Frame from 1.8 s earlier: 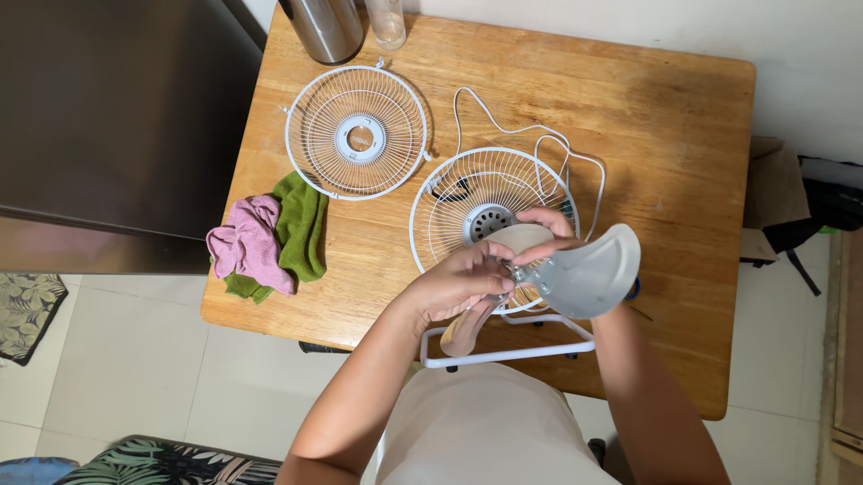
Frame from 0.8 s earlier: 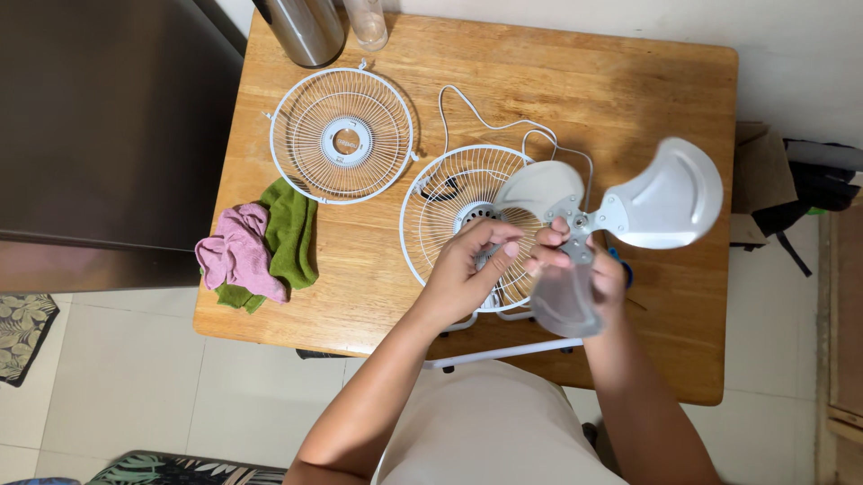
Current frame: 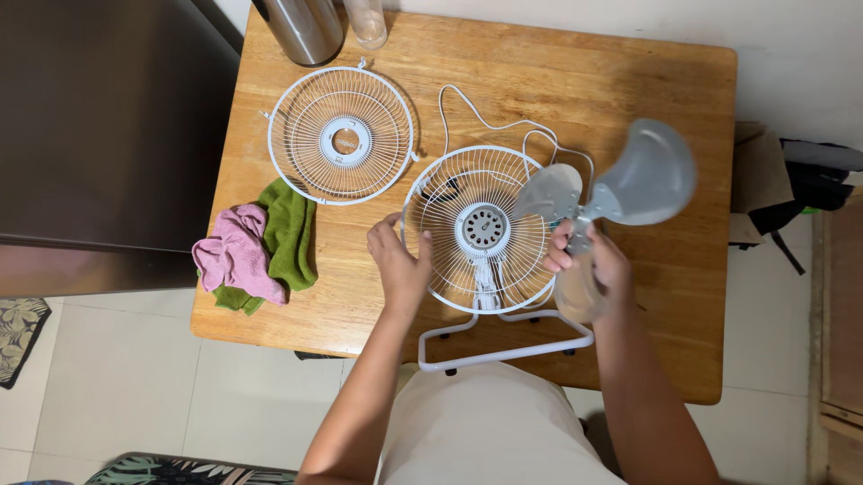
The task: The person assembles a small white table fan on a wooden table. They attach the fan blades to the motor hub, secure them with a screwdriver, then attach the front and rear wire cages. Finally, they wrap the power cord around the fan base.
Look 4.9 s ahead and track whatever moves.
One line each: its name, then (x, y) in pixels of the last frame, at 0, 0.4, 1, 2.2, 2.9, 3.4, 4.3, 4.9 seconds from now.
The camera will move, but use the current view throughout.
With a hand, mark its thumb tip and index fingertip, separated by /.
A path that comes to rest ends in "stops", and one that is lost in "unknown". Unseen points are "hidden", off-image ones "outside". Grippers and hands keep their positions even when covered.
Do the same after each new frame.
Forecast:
blue three-blade fan propeller: (583, 216) (525, 226) (496, 233) (562, 215) (503, 225) (503, 221) (493, 226) (493, 226)
left hand: (426, 235)/(398, 217) (447, 236)/(448, 227) (484, 237)/(483, 234) (488, 231)/(486, 223) (475, 234)/(481, 225) (477, 233)/(481, 227) (480, 237)/(478, 247) (482, 221)/(481, 234)
right hand: (592, 226)/(564, 232) (520, 235)/(513, 243) (495, 254)/(498, 251) (572, 237)/(560, 228) (504, 236)/(509, 232) (503, 236)/(510, 237) (496, 240)/(505, 238) (493, 241)/(502, 242)

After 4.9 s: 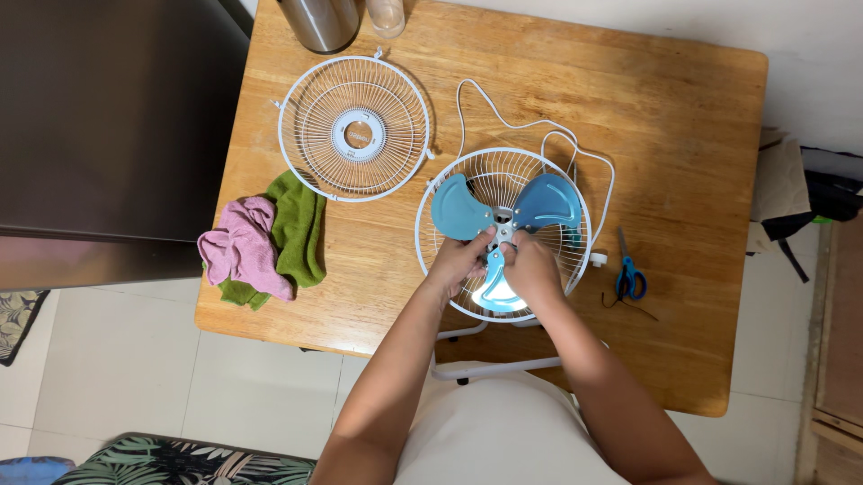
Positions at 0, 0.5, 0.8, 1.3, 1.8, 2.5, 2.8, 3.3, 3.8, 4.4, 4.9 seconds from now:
left hand: (494, 227)/(492, 239) (494, 232)/(496, 245) (494, 231)/(496, 246) (494, 234)/(494, 245) (498, 232)/(496, 236) (493, 232)/(493, 239) (490, 233)/(493, 241) (473, 242)/(479, 252) (477, 256)/(471, 263) (496, 227)/(492, 226) (495, 226)/(493, 223)
right hand: (504, 247)/(513, 248) (503, 243)/(512, 248) (501, 245)/(510, 248) (502, 248)/(512, 247) (507, 236)/(509, 235) (505, 237)/(506, 234) (507, 237)/(507, 235) (507, 239)/(510, 233) (506, 238)/(507, 233) stops

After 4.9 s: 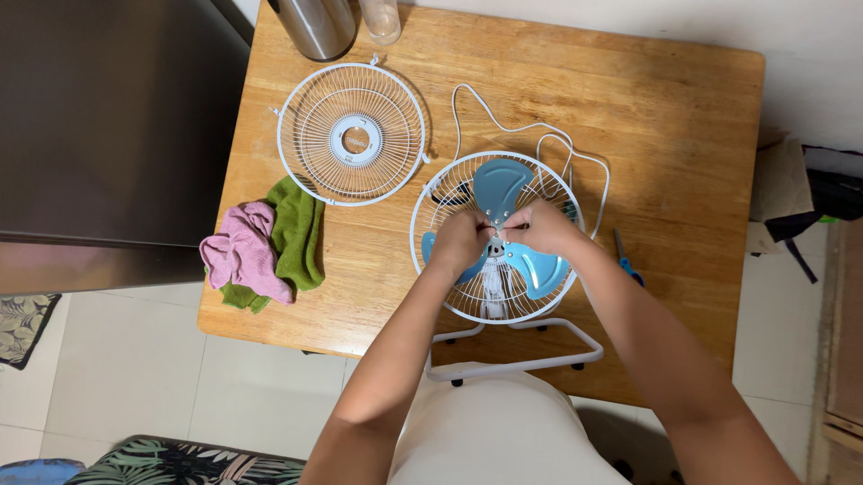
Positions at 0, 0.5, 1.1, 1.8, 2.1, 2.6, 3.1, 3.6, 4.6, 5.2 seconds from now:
blue three-blade fan propeller: (496, 230) (498, 234) (495, 243) (507, 237) (519, 222) (518, 216) (516, 231) (506, 245) (503, 234) (508, 236)
white fan body with rear cage and stand: (495, 236) (495, 236) (496, 244) (506, 233) (519, 207) (518, 200) (518, 205) (509, 222) (507, 214) (510, 210)
left hand: (492, 231)/(490, 228) (493, 234)/(490, 230) (445, 243)/(432, 223) (453, 268)/(445, 249) (464, 252)/(436, 208) (469, 236)/(443, 187) (480, 253)/(450, 256) (519, 257)/(495, 239) (489, 240)/(490, 239) (495, 242)/(496, 236)
right hand: (503, 238)/(503, 232) (505, 240)/(506, 234) (560, 192)/(564, 192) (593, 220)/(581, 208) (617, 214)/(613, 192) (620, 219)/(615, 208) (618, 231)/(612, 222) (610, 239)/(607, 231) (549, 255)/(566, 250) (512, 241)/(523, 237)

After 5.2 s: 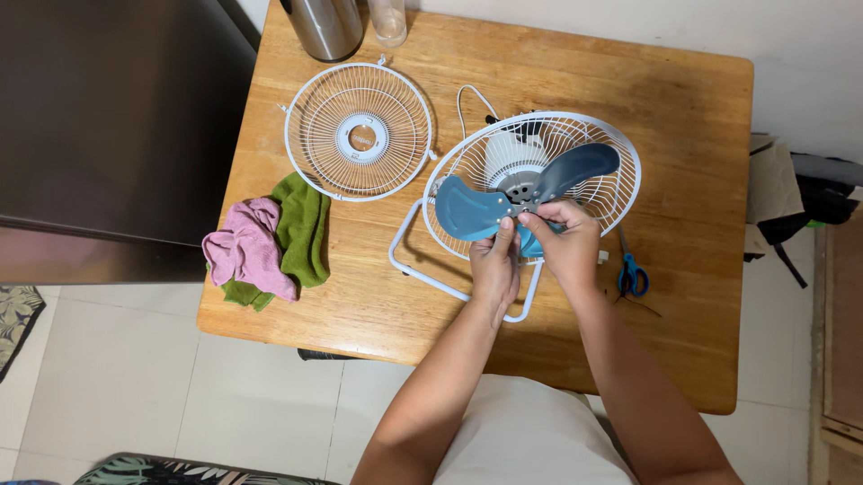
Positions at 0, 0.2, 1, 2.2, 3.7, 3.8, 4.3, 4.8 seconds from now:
blue three-blade fan propeller: (520, 210) (522, 210) (510, 224) (510, 235) (504, 242) stops
white fan body with rear cage and stand: (522, 187) (522, 187) (513, 204) (512, 210) (509, 213) (507, 213) (500, 216) (497, 219)
green-handled screwdriver: (575, 222) (575, 222) (575, 222) (575, 222) (593, 223) (560, 210) (515, 202) (504, 198)
left hand: (506, 221)/(507, 215) (505, 219)/(507, 216) (506, 236)/(503, 231) (514, 244)/(500, 233) (517, 244)/(503, 231) (517, 245)/(499, 228) (520, 249)/(501, 230) (523, 253)/(503, 231)
right hand: (523, 217)/(533, 214) (541, 209)/(548, 204) (524, 234)/(540, 221) (609, 267)/(618, 259) (618, 225)/(645, 182) (566, 211)/(578, 166) (507, 223)/(506, 191) (495, 222)/(499, 182)

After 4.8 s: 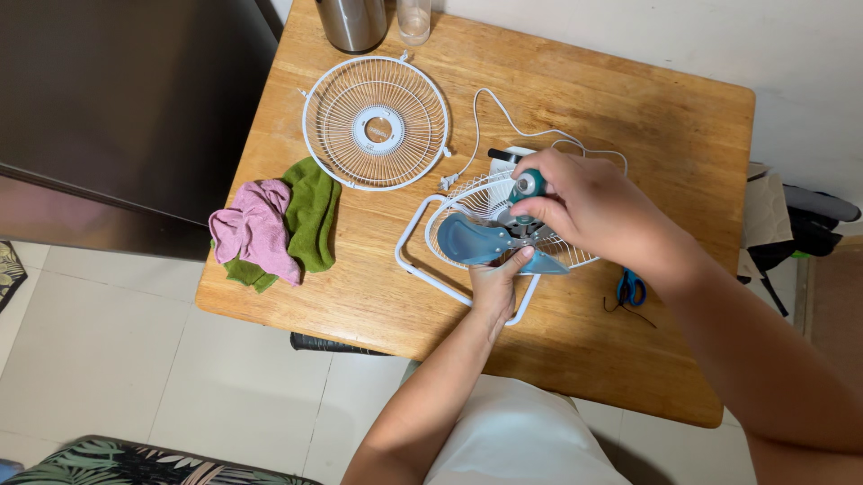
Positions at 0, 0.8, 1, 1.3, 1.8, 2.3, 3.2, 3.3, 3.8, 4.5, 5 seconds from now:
green-handled screwdriver: (526, 190) (525, 184) (524, 183) (518, 185) (518, 185) (537, 213) (528, 205) (525, 204) (524, 193) (518, 200) (509, 208)
right hand: (517, 211)/(523, 173) (515, 206)/(522, 169) (513, 206)/(520, 169) (509, 208)/(516, 170) (509, 209)/(516, 171) (529, 230)/(531, 197) (519, 228)/(525, 190) (517, 227)/(524, 190) (512, 214)/(523, 181) (502, 228)/(513, 184) (507, 223)/(485, 198)

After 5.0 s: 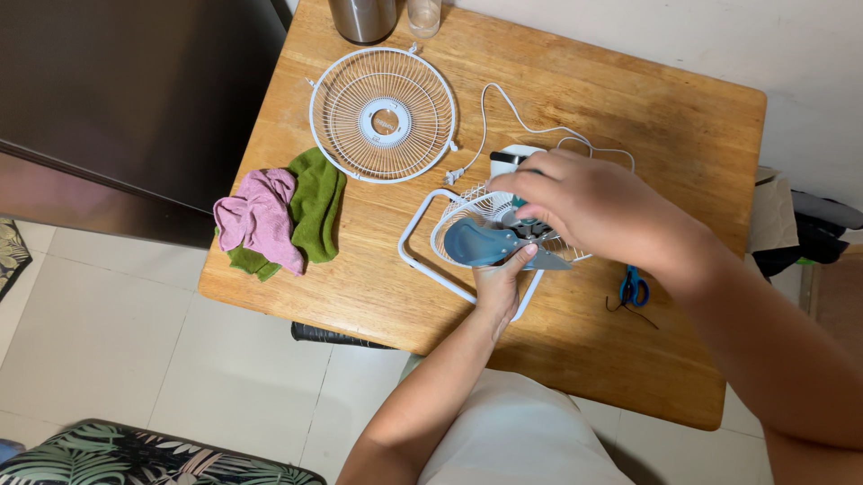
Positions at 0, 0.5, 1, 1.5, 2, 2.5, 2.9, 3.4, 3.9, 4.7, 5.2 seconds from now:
green-handled screwdriver: (522, 199) (519, 198) (524, 199) (533, 216) (534, 196) (535, 209) (536, 196) (523, 202) (513, 199) (542, 194) (544, 200)
right hand: (519, 215)/(498, 189) (512, 220)/(505, 185) (522, 215)/(507, 188) (533, 214)/(515, 195) (531, 216)/(525, 189) (542, 218)/(514, 193) (534, 226)/(510, 193) (536, 217)/(520, 183) (527, 220)/(504, 174) (535, 218)/(523, 188) (546, 218)/(522, 195)

